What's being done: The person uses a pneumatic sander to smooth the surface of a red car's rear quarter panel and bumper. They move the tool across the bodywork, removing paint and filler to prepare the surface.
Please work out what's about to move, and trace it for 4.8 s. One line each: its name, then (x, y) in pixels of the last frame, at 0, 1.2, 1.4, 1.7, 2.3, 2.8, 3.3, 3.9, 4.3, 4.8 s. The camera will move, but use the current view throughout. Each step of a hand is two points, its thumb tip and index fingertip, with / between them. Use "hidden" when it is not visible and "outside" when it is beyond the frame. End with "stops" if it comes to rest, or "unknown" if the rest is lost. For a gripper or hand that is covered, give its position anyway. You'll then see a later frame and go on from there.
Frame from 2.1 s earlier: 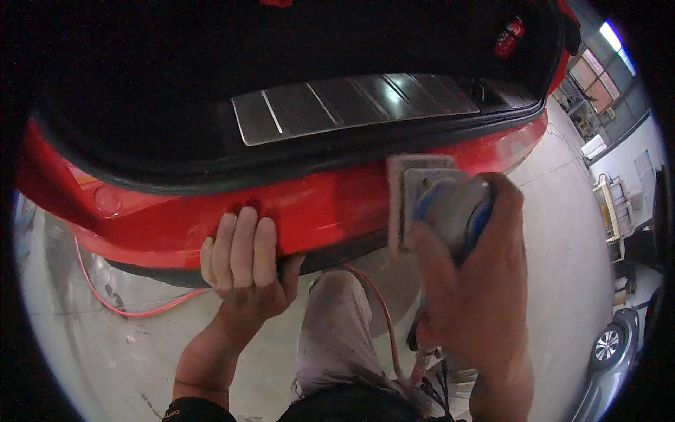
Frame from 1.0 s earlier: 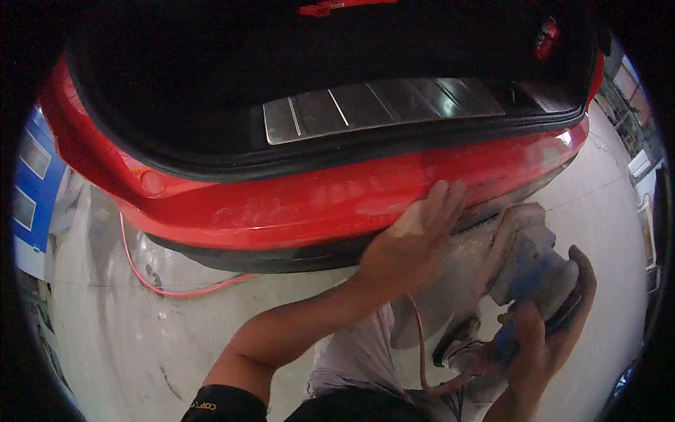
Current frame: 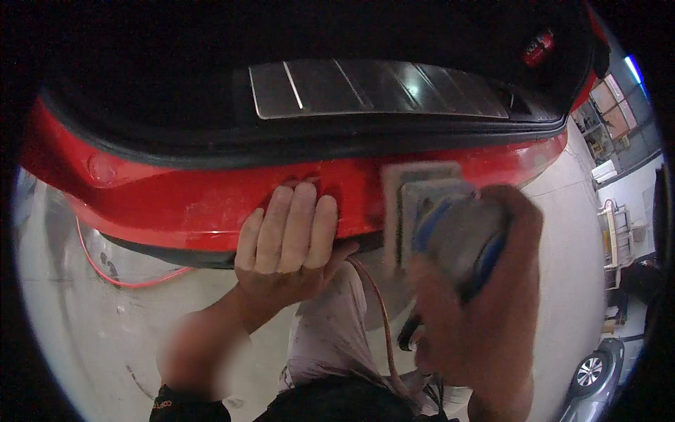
blue and gray pneumatic sander: (445, 227) (474, 200) (479, 193) (484, 239) (473, 211) (479, 187) (485, 196) (542, 313) (495, 312) (519, 287)
left hand: (350, 244)/(324, 200) (355, 238)/(333, 193) (356, 237)/(336, 194) (347, 228)/(329, 199) (345, 241)/(325, 201) (349, 240)/(328, 200) (348, 237)/(329, 195) (362, 233)/(331, 187) (391, 224)/(396, 183) (470, 202)/(489, 160)
right hand: (450, 258)/(500, 183) (474, 213)/(524, 173) (480, 211)/(534, 170) (474, 270)/(530, 212) (456, 245)/(511, 186) (473, 204)/(526, 164) (479, 207)/(532, 170) (555, 336)/(577, 301) (511, 313)/(519, 301) (530, 296)/(530, 283)

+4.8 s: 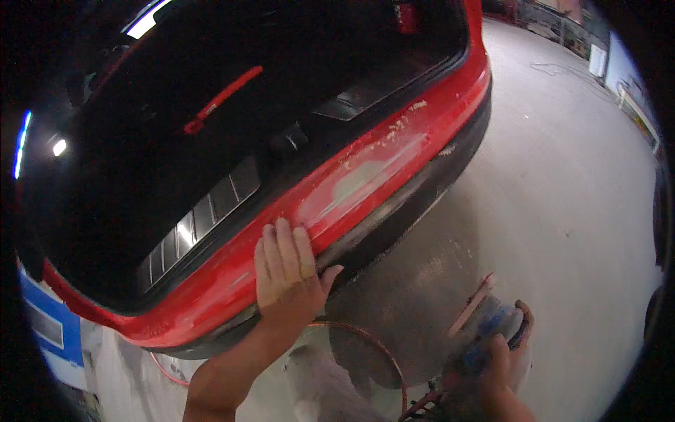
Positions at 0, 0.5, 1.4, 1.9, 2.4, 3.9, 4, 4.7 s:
blue and gray pneumatic sander: (488, 322) (513, 211) (525, 150) (482, 93) (479, 109) (487, 104) (492, 109) (483, 114)
left hand: (336, 266)/(297, 227) (400, 223)/(374, 171) (460, 158)/(443, 115) (432, 188)/(414, 147) (432, 182)/(414, 144) (427, 178)/(410, 141) stops
right hand: (499, 334)/(518, 301) (532, 213)/(525, 193) (541, 146)/(535, 135) (483, 79)/(494, 75) (474, 94)/(495, 86) (490, 103)/(493, 80) (496, 108)/(496, 84) (490, 112)/(486, 87)

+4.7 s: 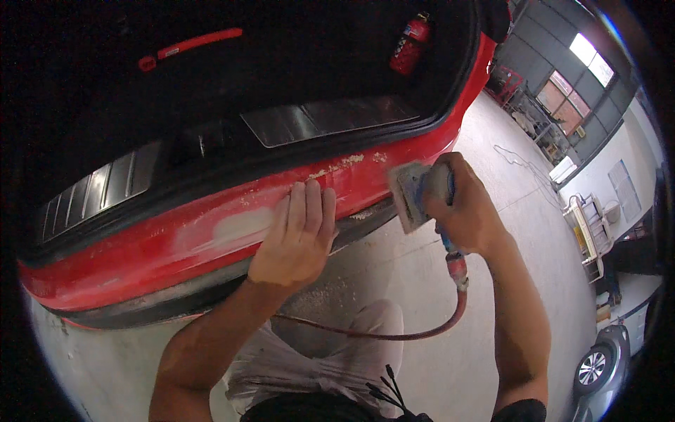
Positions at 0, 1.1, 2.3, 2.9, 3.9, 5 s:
blue and gray pneumatic sander: (422, 194) (409, 204) (456, 239) (456, 281) (403, 189) (406, 181)
left hand: (330, 232)/(326, 190) (329, 236)/(327, 196) (330, 224)/(326, 179) (376, 207)/(380, 166) (237, 276)/(224, 240) (137, 285)/(114, 250)
right hand: (430, 197)/(440, 167) (417, 204)/(433, 174) (466, 248)/(480, 224) (471, 292)/(475, 272) (407, 198)/(429, 171) (409, 192)/(436, 172)

